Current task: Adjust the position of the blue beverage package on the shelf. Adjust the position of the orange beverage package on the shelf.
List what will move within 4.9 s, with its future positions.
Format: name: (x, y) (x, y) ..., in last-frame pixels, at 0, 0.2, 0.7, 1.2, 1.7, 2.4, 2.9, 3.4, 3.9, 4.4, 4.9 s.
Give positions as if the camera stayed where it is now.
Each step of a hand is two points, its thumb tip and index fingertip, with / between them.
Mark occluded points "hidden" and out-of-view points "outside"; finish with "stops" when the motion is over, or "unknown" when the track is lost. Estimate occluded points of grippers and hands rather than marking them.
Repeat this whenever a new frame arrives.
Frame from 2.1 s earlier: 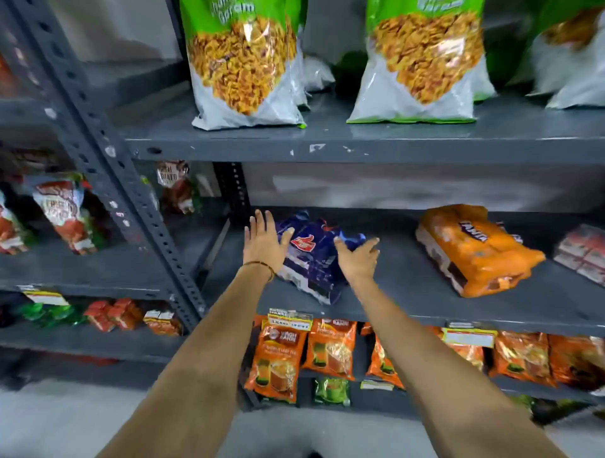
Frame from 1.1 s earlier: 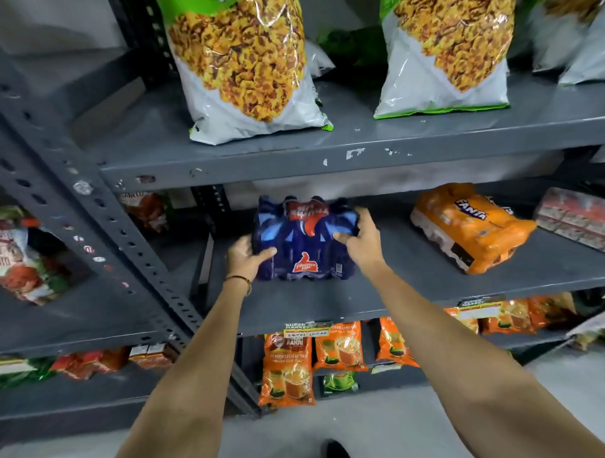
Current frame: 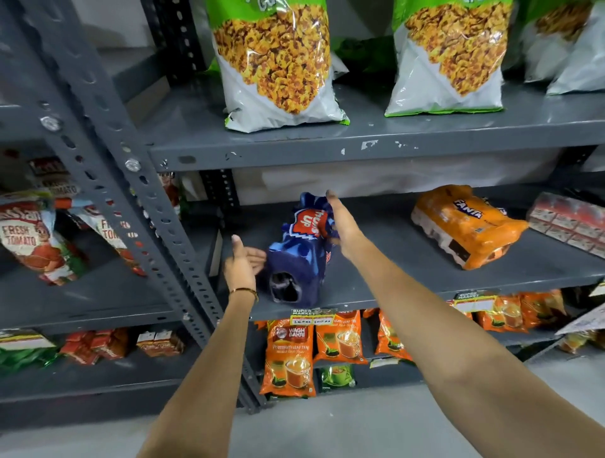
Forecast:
blue Thums Up bottle pack: (302, 249) (306, 248) (303, 244) (321, 237) (327, 236) (332, 257) (332, 258) (330, 253) stops
orange Fanta bottle pack: (468, 225) (468, 225) (468, 225) (468, 225) (468, 225) (468, 225) (468, 225) (468, 225) (463, 225) (465, 228) (462, 214)
left hand: (236, 235)/(265, 253) (244, 242)/(276, 262) (258, 233)/(280, 247) (244, 214)/(245, 227) (284, 221)/(294, 232) (284, 246)/(292, 258) (281, 243)/(288, 258) (315, 183)/(304, 202) (448, 179)/(420, 194) (460, 189)/(435, 191) (438, 217)/(414, 210)
right hand: (326, 193)/(318, 208) (323, 198)/(327, 207) (288, 265)/(323, 236) (364, 239)/(351, 208) (363, 221)/(363, 217) (372, 238)/(367, 236) (373, 239)/(372, 235) (447, 222)/(451, 231) (503, 215)/(496, 241) (491, 217)/(498, 236) (502, 221)/(511, 201)

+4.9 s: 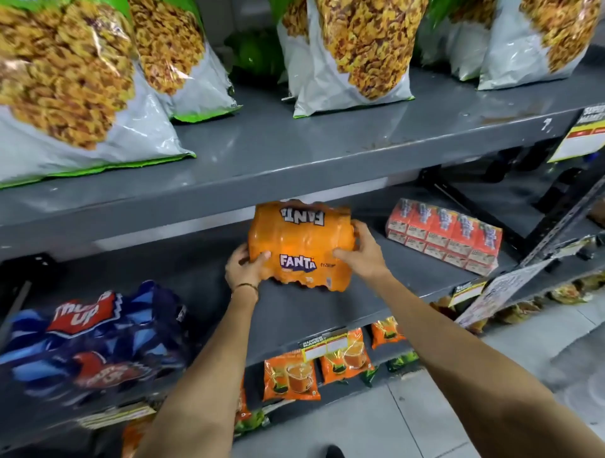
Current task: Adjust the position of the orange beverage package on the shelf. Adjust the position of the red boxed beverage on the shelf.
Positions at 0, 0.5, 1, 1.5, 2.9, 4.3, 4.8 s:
orange Fanta bottle pack: (302, 246) (299, 252) (297, 267) (314, 272) (327, 271) (318, 281) (318, 281)
red juice carton pack: (443, 236) (443, 236) (443, 236) (443, 236) (443, 236) (430, 234) (423, 238)
left hand: (272, 254)/(253, 246) (232, 208)/(237, 219) (233, 233)/(259, 260) (257, 268)/(288, 283) (277, 279)/(278, 284) (438, 208)/(406, 204) (422, 175)/(422, 197)
right hand: (331, 254)/(345, 226) (347, 249)/(370, 244) (340, 204)/(318, 223) (293, 271)/(333, 241) (380, 243)/(364, 252) (499, 221)/(491, 239) (507, 204)/(490, 231)

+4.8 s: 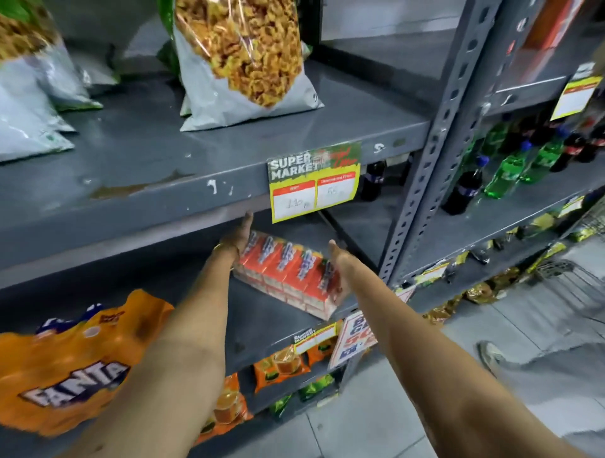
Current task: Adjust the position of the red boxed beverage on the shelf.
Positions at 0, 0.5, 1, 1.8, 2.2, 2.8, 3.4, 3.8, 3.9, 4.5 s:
red juice carton pack: (288, 271) (277, 261) (273, 267) (282, 273) (281, 271) (280, 276) (284, 275) (284, 277) (287, 279) (297, 291)
left hand: (252, 209)/(263, 232) (211, 224)/(221, 236) (219, 224)/(233, 246) (241, 255)/(260, 297) (211, 238)/(225, 259) (245, 262)/(231, 272) (241, 279)/(241, 289) (246, 285)/(243, 294) (249, 287)/(245, 296) (257, 305)/(251, 311)
right hand: (334, 241)/(328, 269) (332, 230)/(329, 242) (325, 241)/(345, 253) (277, 233)/(303, 238) (275, 294)/(290, 267) (305, 272)/(281, 244) (329, 251)/(333, 255) (331, 254)/(333, 258) (335, 256)/(337, 260) (351, 269)/(351, 271)

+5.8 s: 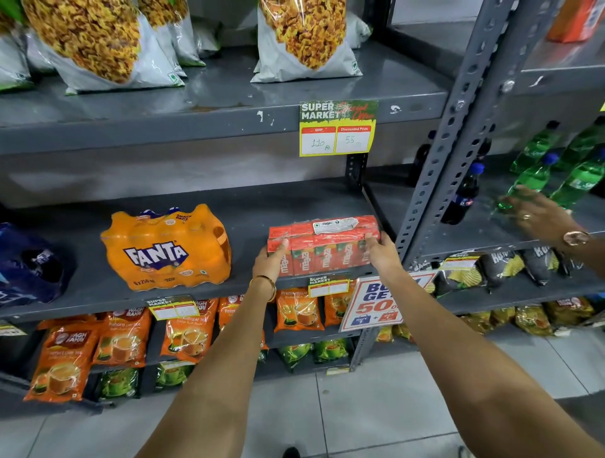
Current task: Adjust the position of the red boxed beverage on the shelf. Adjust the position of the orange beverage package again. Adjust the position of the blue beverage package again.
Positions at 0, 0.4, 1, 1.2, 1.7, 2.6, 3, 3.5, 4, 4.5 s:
orange Fanta bottle pack: (166, 248) (166, 248) (166, 248) (166, 248) (165, 250) (150, 253) (152, 253) (151, 253) (153, 253) (134, 256)
red juice carton pack: (323, 246) (323, 246) (350, 241) stops
left hand: (286, 240)/(281, 248) (286, 239)/(280, 247) (212, 267)/(219, 270) (131, 279)/(155, 299) (87, 229)/(128, 240) (79, 231)/(109, 248) (77, 232)/(108, 248) (74, 233)/(107, 247) (71, 240)/(124, 257) outside
right hand: (371, 233)/(373, 233) (370, 233)/(371, 232) (285, 236)/(305, 222) (213, 244)/(236, 237) (193, 223)/(209, 237) (179, 230)/(197, 239) (183, 229)/(202, 239) (184, 228)/(203, 239) (182, 231)/(199, 240) (45, 281)/(85, 284)

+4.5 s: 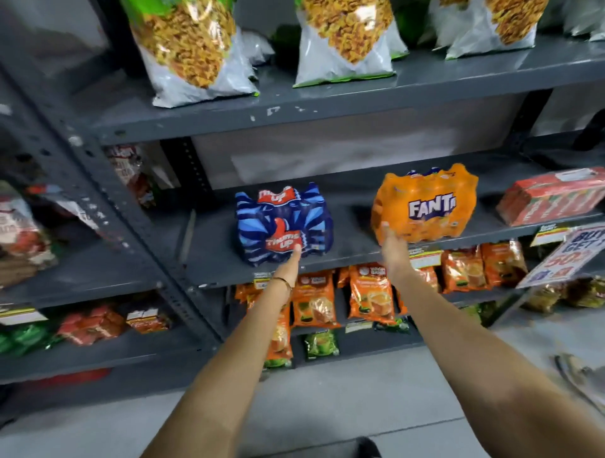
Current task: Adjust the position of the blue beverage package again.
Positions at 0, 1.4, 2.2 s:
blue Thums Up bottle pack: (284, 224) (267, 229) (265, 229)
left hand: (299, 241)/(295, 260) (224, 210)/(232, 222) (221, 213)/(230, 224)
right hand: (384, 222)/(385, 230) (295, 205)/(300, 212) (294, 206)/(299, 212)

